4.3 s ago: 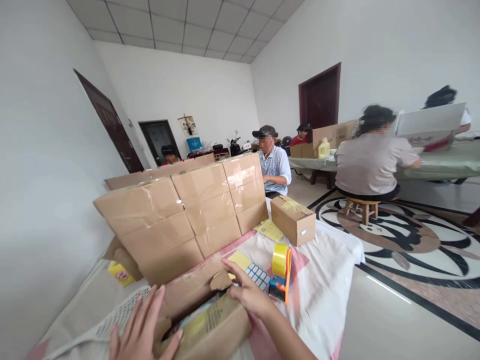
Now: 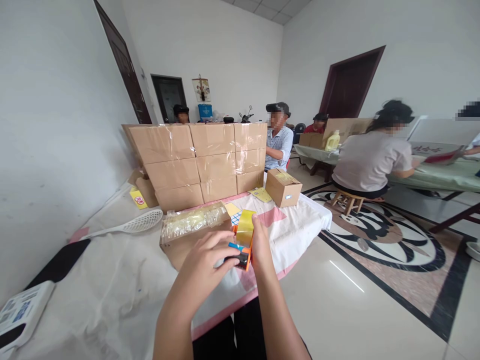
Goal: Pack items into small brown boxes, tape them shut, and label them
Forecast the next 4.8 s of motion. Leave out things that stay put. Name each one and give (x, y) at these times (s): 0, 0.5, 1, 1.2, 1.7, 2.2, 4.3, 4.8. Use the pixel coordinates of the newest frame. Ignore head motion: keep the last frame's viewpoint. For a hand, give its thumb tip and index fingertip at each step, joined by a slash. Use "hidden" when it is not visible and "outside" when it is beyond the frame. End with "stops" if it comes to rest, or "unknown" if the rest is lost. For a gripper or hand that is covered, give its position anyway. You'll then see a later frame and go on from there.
orange dispenser with yellow tape: (242, 241) (239, 241) (240, 239) (242, 239) (251, 231) (253, 229) hidden (254, 233)
left hand: (235, 256)/(242, 256) (230, 246)/(230, 258) (228, 242)/(231, 247) (232, 242)/(231, 238) (240, 243)/(232, 238) (235, 243)/(224, 235) (234, 259)/(237, 263) (229, 263)/(233, 269)

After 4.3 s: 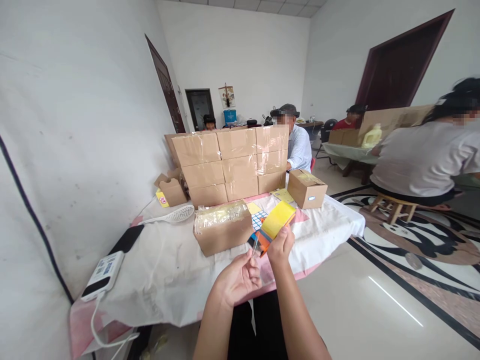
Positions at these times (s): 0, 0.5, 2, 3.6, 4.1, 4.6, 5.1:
orange dispenser with yellow tape: hidden (271, 228) (259, 235) (272, 205) stops
strip of clear tape: hidden hidden hidden hidden (229, 226) (218, 216) (208, 213)
left hand: (252, 249)/(255, 254) (247, 251)/(251, 257) (235, 286)/(225, 307) unknown

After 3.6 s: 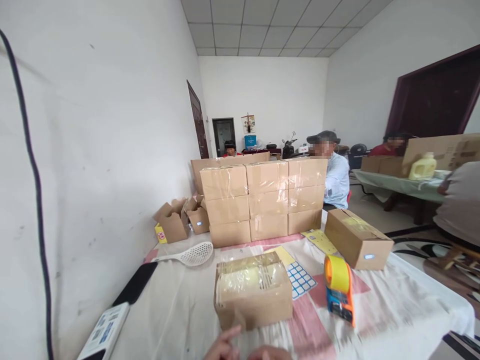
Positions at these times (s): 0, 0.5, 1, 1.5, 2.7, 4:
strip of clear tape: hidden (268, 315) (251, 292) (235, 280) (245, 262) (233, 277)

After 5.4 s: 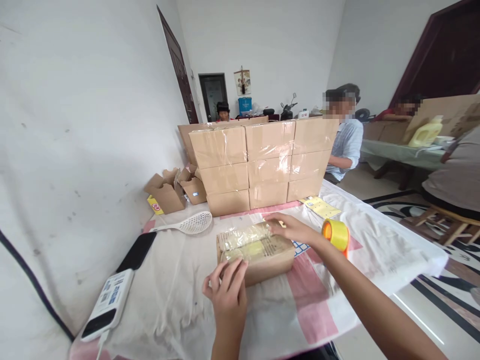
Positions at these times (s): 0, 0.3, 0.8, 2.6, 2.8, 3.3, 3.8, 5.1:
small brown cardboard box: (255, 253) (256, 256) (249, 255) (240, 253) stops
sheet of blue-bordered labels: (300, 245) (300, 245) (300, 245) (318, 221) (325, 221) (323, 225) (328, 230) (296, 232)
small white label sticker: hidden hidden hidden hidden hidden (314, 240) (313, 244) (300, 236)
left hand: (237, 274)/(246, 264) (224, 284)/(229, 271) unknown
right hand: (268, 229)/(264, 221) (292, 298)/(293, 249) (302, 289)/(288, 258) (330, 225)/(325, 239) (331, 230)/(322, 231) (328, 237)/(319, 232) (321, 240)/(320, 238) (308, 234)/(299, 224)

